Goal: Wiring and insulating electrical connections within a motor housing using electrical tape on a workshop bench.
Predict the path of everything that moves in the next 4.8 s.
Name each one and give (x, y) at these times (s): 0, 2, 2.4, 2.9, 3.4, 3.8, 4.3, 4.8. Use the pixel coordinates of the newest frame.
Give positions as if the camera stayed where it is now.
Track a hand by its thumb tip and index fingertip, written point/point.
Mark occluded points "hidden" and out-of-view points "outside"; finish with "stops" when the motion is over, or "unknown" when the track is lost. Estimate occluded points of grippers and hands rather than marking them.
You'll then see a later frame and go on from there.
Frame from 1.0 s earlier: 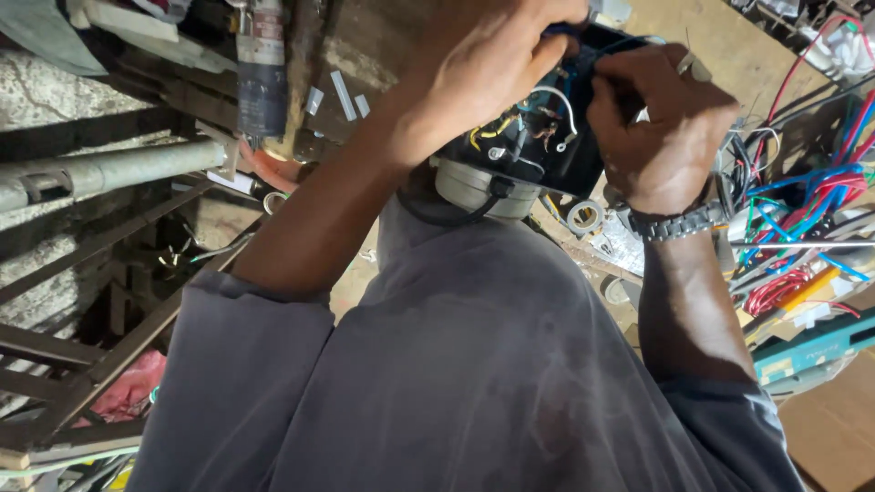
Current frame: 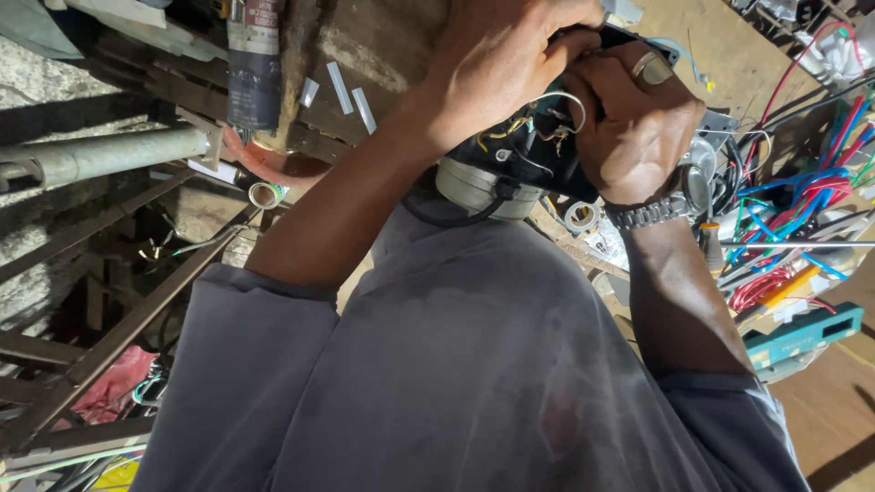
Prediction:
left hand: (588, 37)/(585, 36) outside/(543, 14) outside (819, 6)/outside (634, 101)/(664, 53) (633, 119)/(718, 59) (664, 114)/(681, 64) unknown
right hand: (570, 68)/(569, 61) (572, 49)/(600, 47) (601, 53)/(610, 56) (595, 50)/(601, 37) (600, 52)/(593, 61) (625, 54)/(621, 43) (609, 55)/(597, 38) (639, 31)/(645, 15)

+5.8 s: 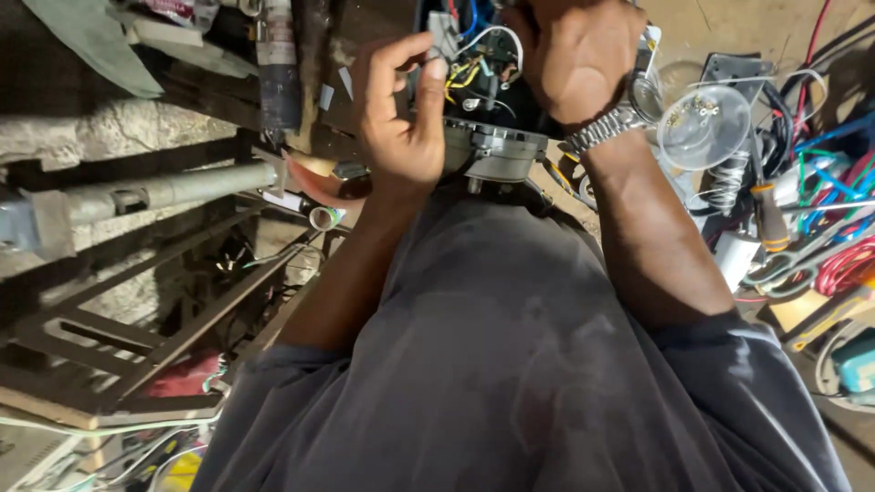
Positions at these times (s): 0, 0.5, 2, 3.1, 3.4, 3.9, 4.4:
white wire with ring terminal: (502, 30) (509, 49) (483, 50) (482, 38) stops
left hand: (432, 65)/(430, 39) (527, 54)/(527, 30) (457, 64)/(470, 53) outside (401, 8)/(394, 20) outside/(401, 16) unknown
right hand: (507, 4)/(526, 11) (524, 33)/(543, 27) (515, 20)/(533, 10) (517, 28)/(521, 20) (523, 39)/(518, 19) (523, 37)/(524, 20) (524, 47)/(530, 28)

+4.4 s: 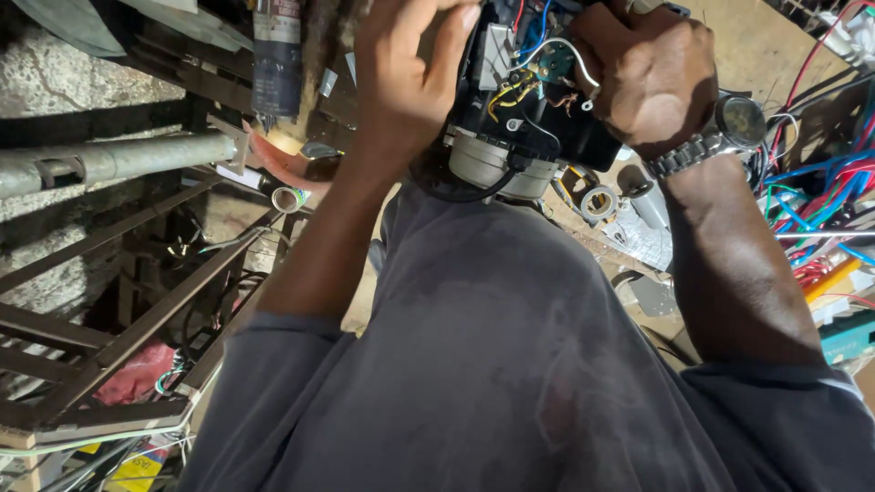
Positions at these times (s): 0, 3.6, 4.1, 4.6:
black power cable: (462, 195) (497, 152) (444, 188) (391, 138)
right hand: (581, 53)/(586, 34) (599, 37)/(631, 59) outside unknown

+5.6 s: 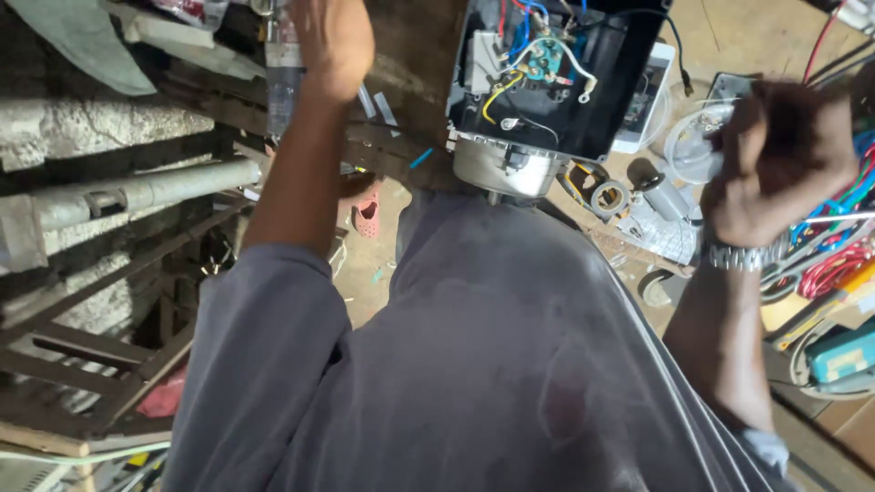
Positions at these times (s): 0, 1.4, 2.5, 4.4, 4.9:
black power cable: hidden outside hidden hidden (289, 103)
left hand: (337, 16)/(352, 15) outside (346, 97)/(324, 86) (369, 50)/(349, 32) (418, 120)/(407, 91)
right hand: (747, 101)/(750, 101) (644, 231)/(644, 229) (652, 230)/(647, 227) (369, 62)/(374, 49) (346, 12)/(353, 11)

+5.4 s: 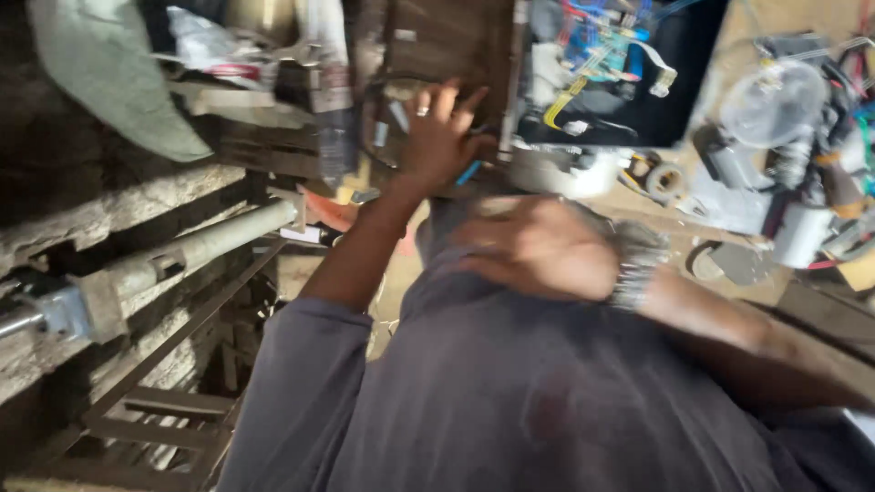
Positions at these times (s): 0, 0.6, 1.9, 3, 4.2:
black power cable: (369, 116) (436, 89) (486, 138) (536, 164) (484, 69)
left hand: (489, 134)/(479, 87) (479, 118)/(483, 111) (525, 137)/(518, 146) (583, 169)/(553, 141) (518, 168)/(526, 150)
right hand: (463, 260)/(464, 246) (743, 246)/(737, 241) (835, 140)/(833, 139) (767, 81)/(767, 73) (791, 91)/(781, 92)

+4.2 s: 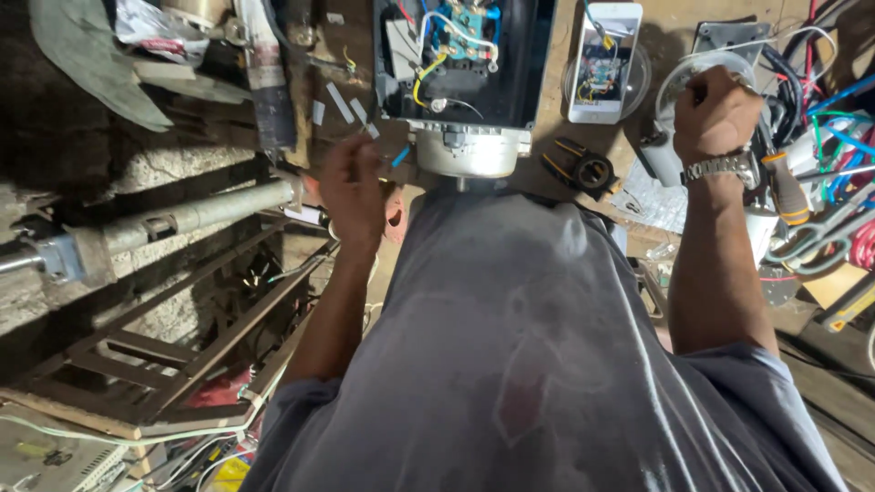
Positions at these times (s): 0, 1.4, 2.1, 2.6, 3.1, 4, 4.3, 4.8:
white wire with ring terminal: (448, 25) outside hidden hidden hidden hidden outside outside
left hand: (369, 155)/(376, 137) outside outside/(476, 0) outside outside/(497, 27) outside unknown
right hand: (697, 83)/(689, 84) (640, 152)/(643, 146) (646, 156)/(647, 149) (649, 158)/(650, 152) (646, 158)/(647, 152) (644, 157)/(649, 152) (644, 154)/(649, 150) (629, 165)/(634, 164)

